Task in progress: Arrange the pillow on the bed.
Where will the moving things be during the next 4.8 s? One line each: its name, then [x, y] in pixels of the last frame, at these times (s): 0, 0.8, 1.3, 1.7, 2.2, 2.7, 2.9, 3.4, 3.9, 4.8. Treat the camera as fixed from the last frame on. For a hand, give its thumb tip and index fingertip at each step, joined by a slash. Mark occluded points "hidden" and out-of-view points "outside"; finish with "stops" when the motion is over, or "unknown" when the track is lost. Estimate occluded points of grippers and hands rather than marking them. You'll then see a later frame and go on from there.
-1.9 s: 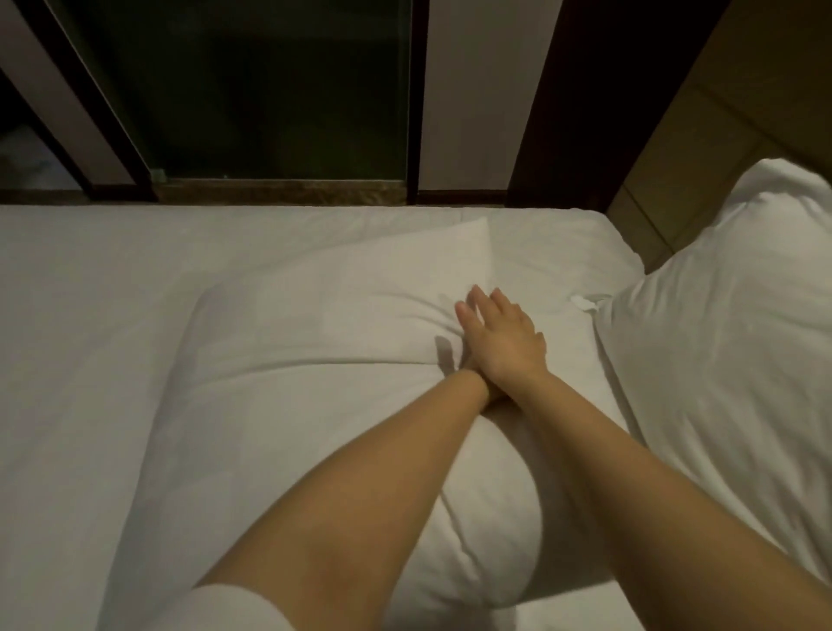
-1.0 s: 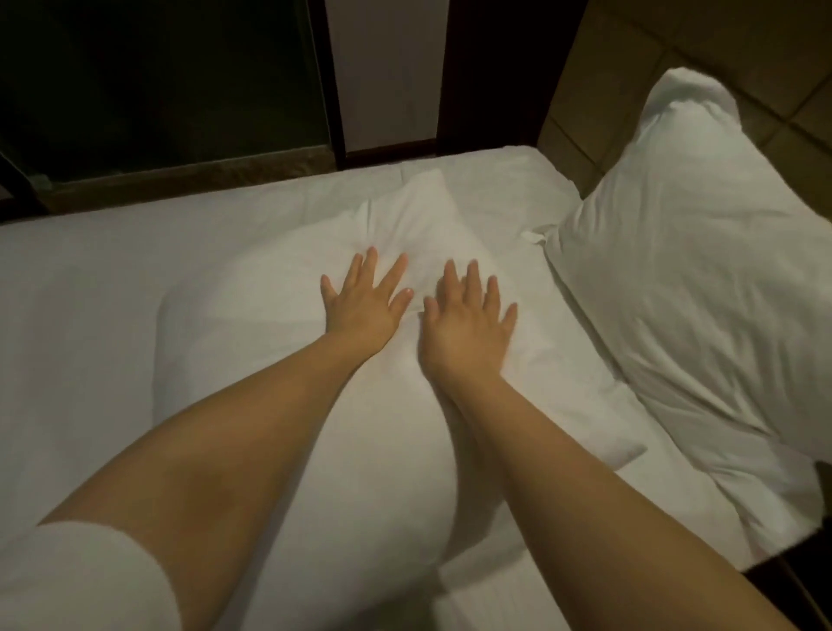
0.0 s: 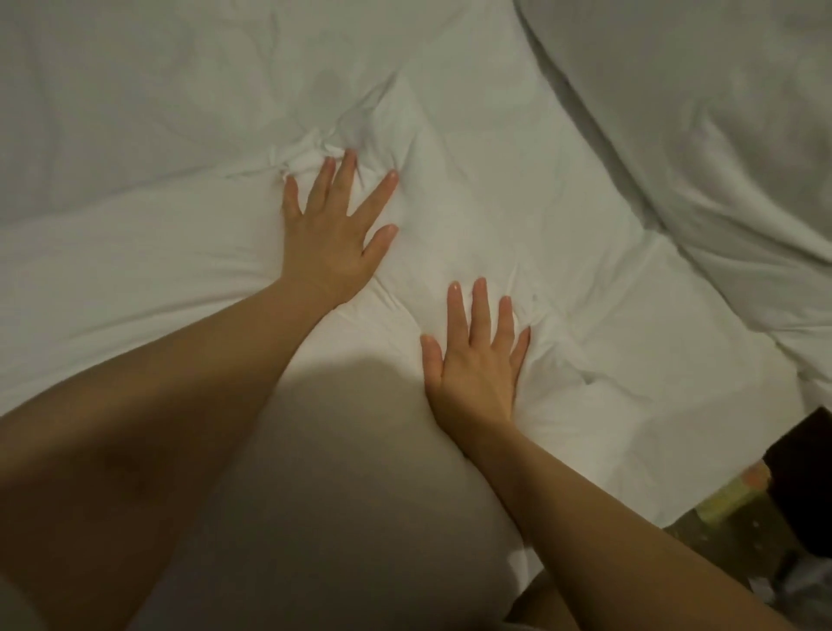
folded white quilt: [312, 390] [367, 346] [353, 350] [299, 354] [325, 365] [292, 406] [280, 412] [280, 446] [349, 359] [324, 379]
left hand: [389, 225]/[385, 174] [1, 414]/outside [70, 597]/outside outside outside outside outside/[296, 629] outside outside outside
right hand: [429, 330]/[462, 282] [97, 476]/[98, 378] [135, 542]/[123, 453] outside outside outside outside outside outside outside

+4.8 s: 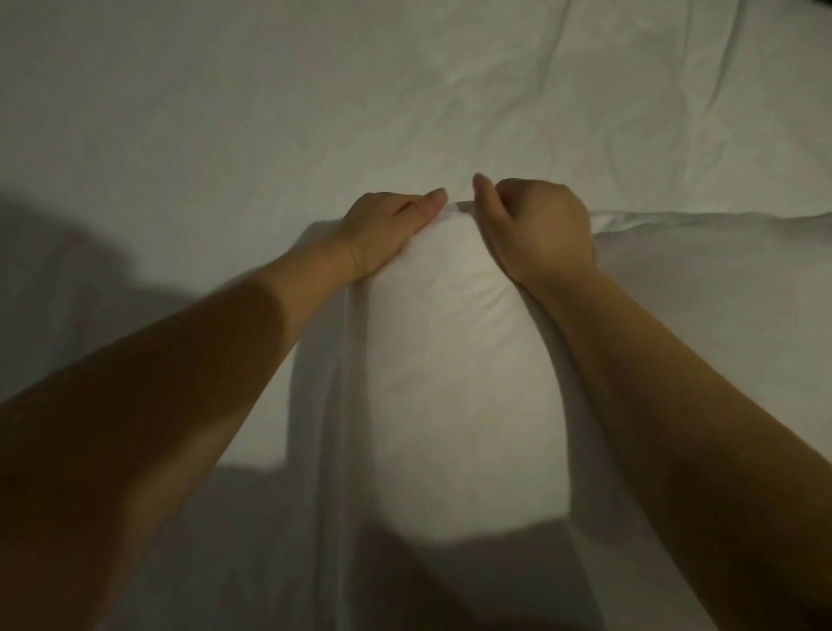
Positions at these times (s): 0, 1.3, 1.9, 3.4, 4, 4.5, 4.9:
folded white quilt: [572, 429] [595, 398] [486, 352] [397, 228] stops
left hand: [437, 189]/[443, 219] [558, 402]/[537, 312] [828, 497]/[819, 419] outside unknown
right hand: [483, 175]/[507, 231] [621, 377]/[672, 291] outside outside unknown

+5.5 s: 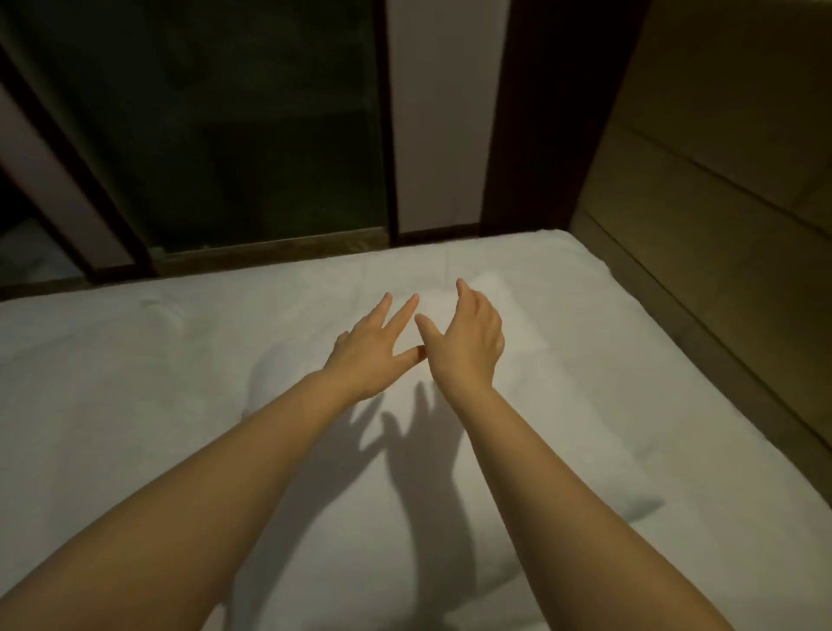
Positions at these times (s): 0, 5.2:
folded white quilt: [422, 449] [651, 393]
left hand: [433, 344]/[416, 290] [763, 327]/[773, 324]
right hand: [421, 308]/[462, 276] [761, 358]/[766, 372]

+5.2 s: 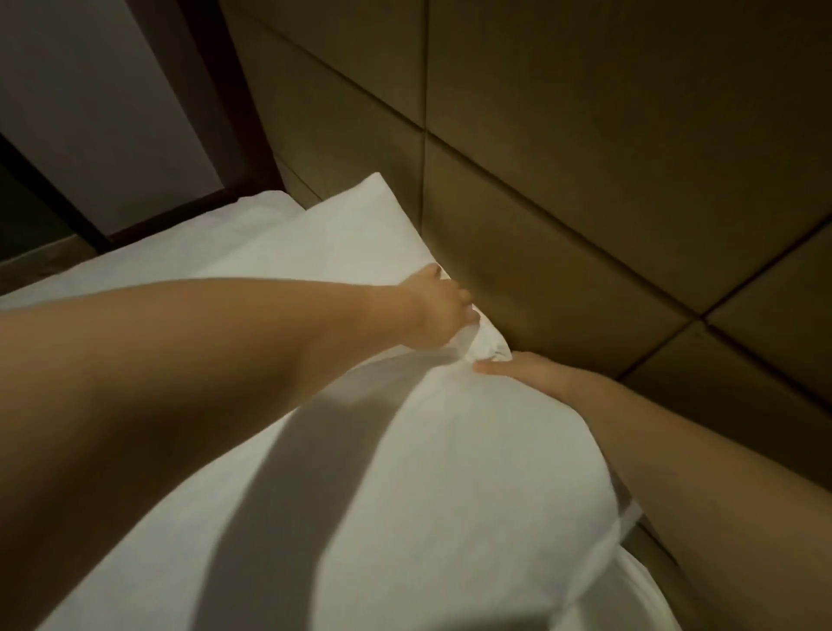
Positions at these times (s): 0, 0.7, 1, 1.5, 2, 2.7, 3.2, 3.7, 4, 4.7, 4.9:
folded white quilt: [377, 442] [353, 446] [367, 443] outside stops
left hand: [452, 332]/[472, 313] [420, 339]/[423, 289] [425, 349]/[428, 305] outside/[347, 567] unknown
right hand: [471, 368]/[489, 375] [477, 390]/[517, 349] [468, 394]/[505, 358] outside/[432, 576] unknown

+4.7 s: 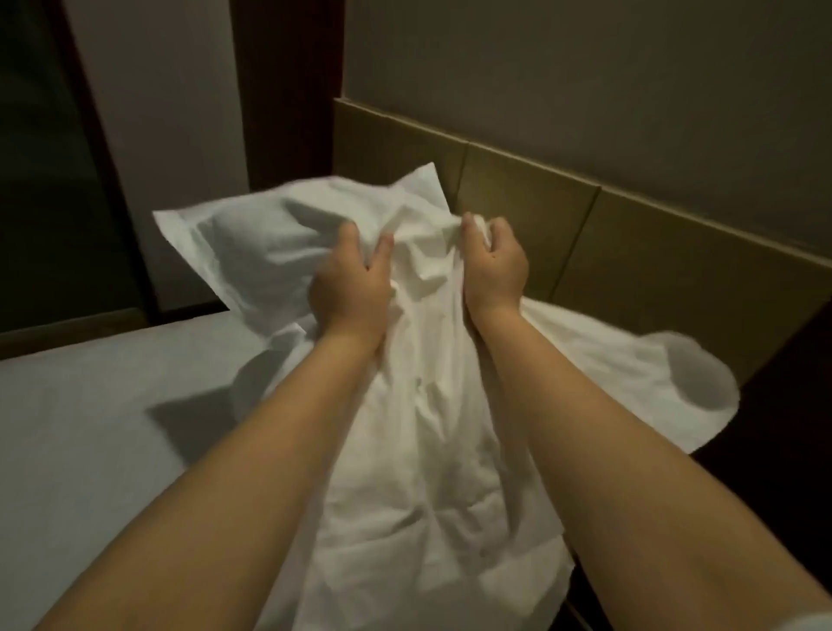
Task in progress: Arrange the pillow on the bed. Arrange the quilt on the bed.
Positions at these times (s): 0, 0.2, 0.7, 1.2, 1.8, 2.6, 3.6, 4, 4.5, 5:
white pillow: [422, 377] [426, 385] [406, 385] [421, 334] [412, 367] [417, 425] stops
left hand: [389, 234]/[369, 249] [433, 359]/[398, 343] [343, 344]/[310, 357] [332, 253]/[338, 276] [401, 333]/[381, 313] [432, 433]/[413, 395] unknown
right hand: [470, 218]/[466, 243] [477, 306]/[502, 294] [440, 317]/[445, 323] [459, 225]/[446, 241] [401, 323]/[404, 301] [451, 384]/[474, 363] unknown

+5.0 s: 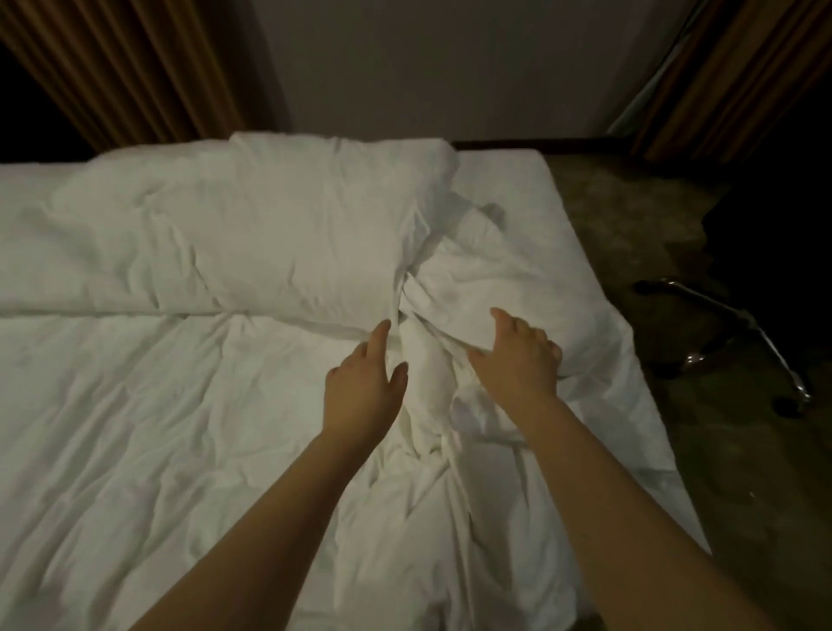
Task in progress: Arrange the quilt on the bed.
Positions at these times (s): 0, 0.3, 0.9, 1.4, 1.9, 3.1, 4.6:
rumpled white quilt: [312, 351] [312, 351] [312, 351] [312, 351] [312, 351] outside outside
left hand: [405, 358]/[382, 315] [408, 375]/[379, 340] [325, 397]/[303, 371] outside outside outside outside
right hand: [471, 341]/[496, 305] [451, 370]/[472, 313] [363, 377]/[368, 340] outside outside outside outside

